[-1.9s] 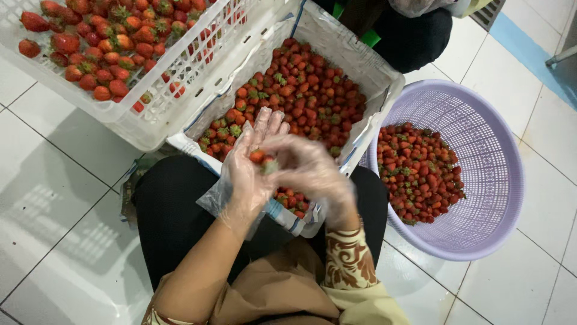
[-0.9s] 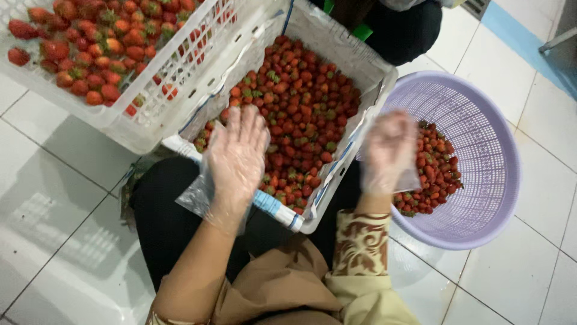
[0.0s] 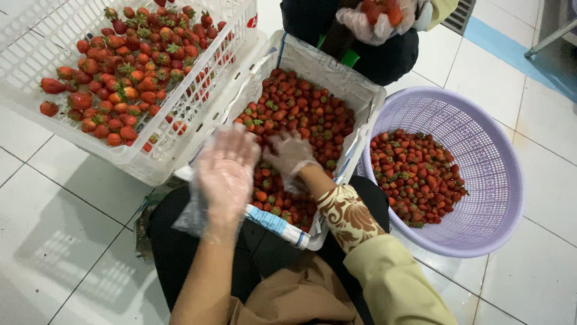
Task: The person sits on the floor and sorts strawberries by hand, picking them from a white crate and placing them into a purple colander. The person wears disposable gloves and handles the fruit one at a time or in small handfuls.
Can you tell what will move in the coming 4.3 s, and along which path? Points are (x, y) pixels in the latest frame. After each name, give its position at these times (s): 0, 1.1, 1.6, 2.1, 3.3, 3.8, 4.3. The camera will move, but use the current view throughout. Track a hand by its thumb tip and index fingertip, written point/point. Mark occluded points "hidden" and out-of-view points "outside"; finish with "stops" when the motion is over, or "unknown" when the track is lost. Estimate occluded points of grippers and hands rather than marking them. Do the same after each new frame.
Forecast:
left hand: (209, 142)/(225, 125) (373, 284)/(389, 278) (309, 173)/(318, 153) (217, 131)/(230, 116) (219, 131)/(232, 117) (218, 133)/(229, 119) (216, 131)/(227, 117)
right hand: (262, 154)/(272, 135) (347, 86)/(347, 97) (285, 162)/(282, 151) (277, 165)/(283, 137) (295, 170)/(281, 148) (284, 167)/(280, 146) (289, 134)/(289, 126)

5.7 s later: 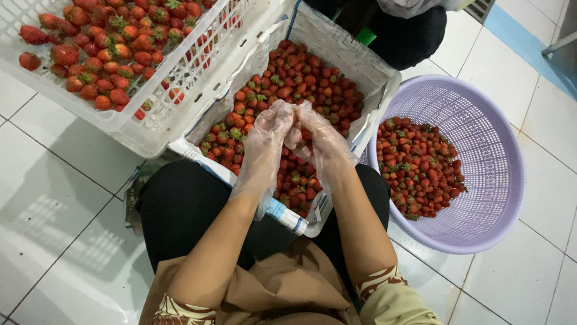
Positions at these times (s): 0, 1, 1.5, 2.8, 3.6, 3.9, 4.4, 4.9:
small handful of strawberries: (302, 133) (327, 129) (283, 140) (261, 152) (259, 152) (259, 151) (258, 150) (277, 139)
red strawberry: hidden hidden hidden (321, 104) (319, 116) (316, 114) (301, 134) hidden
left hand: (287, 108)/(295, 106) (152, 25)/(174, 23) (249, 122)/(263, 103) (246, 120)/(272, 98) (245, 120)/(271, 98) (244, 118)/(270, 97) (240, 120)/(259, 97) (243, 114)/(249, 97)
right hand: (303, 102)/(292, 119) (331, 92)/(316, 94) (311, 112)/(281, 103) (333, 98)/(310, 93) (331, 99)/(313, 109) (333, 99)/(317, 99) (275, 140)/(275, 139) (286, 125)/(270, 123)

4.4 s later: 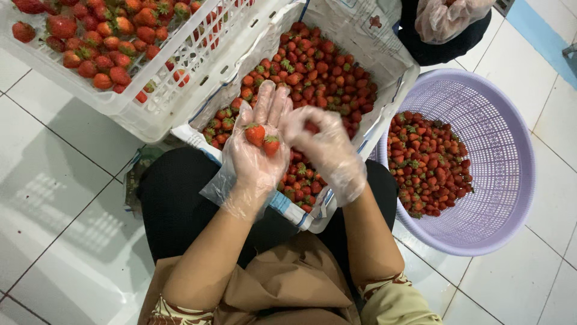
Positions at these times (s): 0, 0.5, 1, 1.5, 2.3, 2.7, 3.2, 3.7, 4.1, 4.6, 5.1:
small handful of strawberries: (262, 139) (284, 129) (292, 131) hidden hidden hidden hidden hidden hidden hidden hidden
left hand: (244, 107)/(266, 82) (249, 101)/(255, 81) (221, 107)/(252, 81) (178, 93)/(206, 61) (183, 92)/(208, 66) (187, 96)/(208, 70) (190, 94)/(212, 70) (189, 94)/(212, 69) (188, 97)/(210, 72) (190, 97)/(212, 74) (192, 97)/(213, 76)
right hand: (283, 131)/(282, 130) (294, 114)/(276, 111) (303, 101)/(278, 104) (461, 142)/(431, 114) (243, 139)/(251, 101) (246, 127)/(264, 98) (254, 137)/(255, 108) (246, 135)/(247, 110) (242, 137)/(244, 115) stops

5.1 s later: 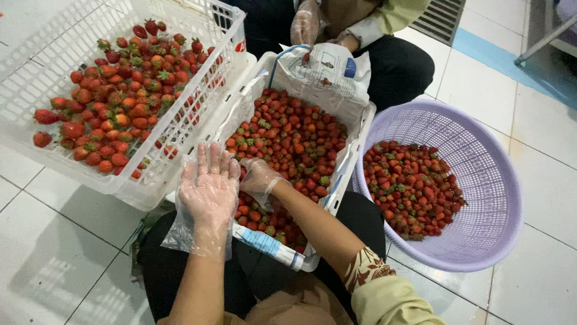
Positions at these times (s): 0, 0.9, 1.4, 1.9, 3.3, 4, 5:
handful of red strawberries: hidden (257, 180) (260, 179) (259, 182) (266, 191) (240, 179) (254, 180)
red strawberry: hidden hidden hidden (290, 154) (296, 151) (262, 146) (310, 154)
left hand: (186, 163)/(202, 143) (233, 163)/(247, 151) (246, 169)/(261, 156) (240, 161)/(246, 148) (254, 163)/(276, 157) (216, 161)/(232, 144) (233, 161)/(250, 144)
right hand: (234, 185)/(238, 172) (264, 184)/(255, 166) (263, 191)/(251, 172) (294, 160)/(282, 148) (301, 140)/(298, 150) (279, 121)/(250, 116) (320, 142)/(309, 148)

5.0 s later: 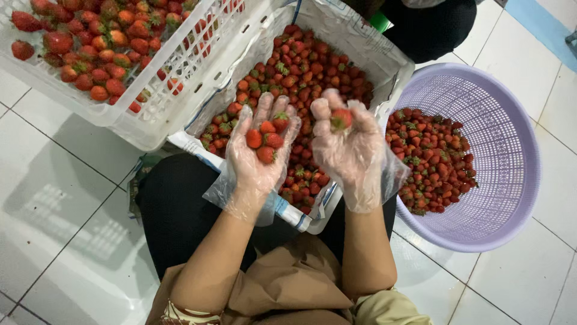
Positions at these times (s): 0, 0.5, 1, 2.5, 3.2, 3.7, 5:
handful of red strawberries: (267, 139) (271, 144) (269, 146) (265, 144) (256, 148) (257, 148) (250, 142)
left hand: (245, 113)/(267, 96) (255, 115)/(279, 98) (252, 114)/(281, 100) (237, 116)/(267, 96) stops
right hand: (356, 106)/(343, 111) (303, 120)/(301, 115) (362, 104)/(338, 107) (282, 126)/(288, 120) (329, 109)/(311, 108) (344, 103)/(318, 97) (287, 163)/(281, 135)

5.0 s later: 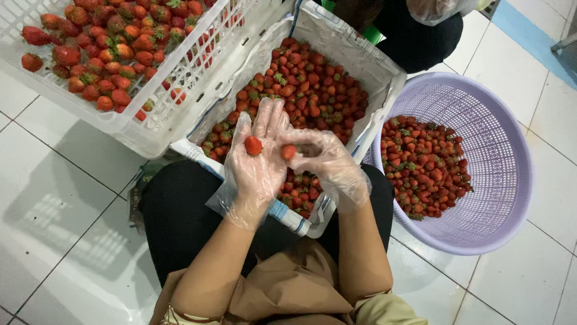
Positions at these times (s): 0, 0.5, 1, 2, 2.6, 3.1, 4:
handful of red strawberries: (254, 146) (261, 145) (386, 112) hidden hidden hidden hidden
left hand: (241, 121)/(268, 101) (247, 121)/(280, 96) (192, 110)/(232, 84) (154, 123)/(173, 88) (161, 121)/(178, 90) (161, 120)/(178, 89) (165, 122)/(180, 92)
right hand: (290, 166)/(284, 139) (299, 129)/(287, 123) (401, 112)/(391, 107) (231, 165)/(233, 140) (234, 164)/(232, 139) (241, 163)/(242, 134) (247, 165)/(232, 144)

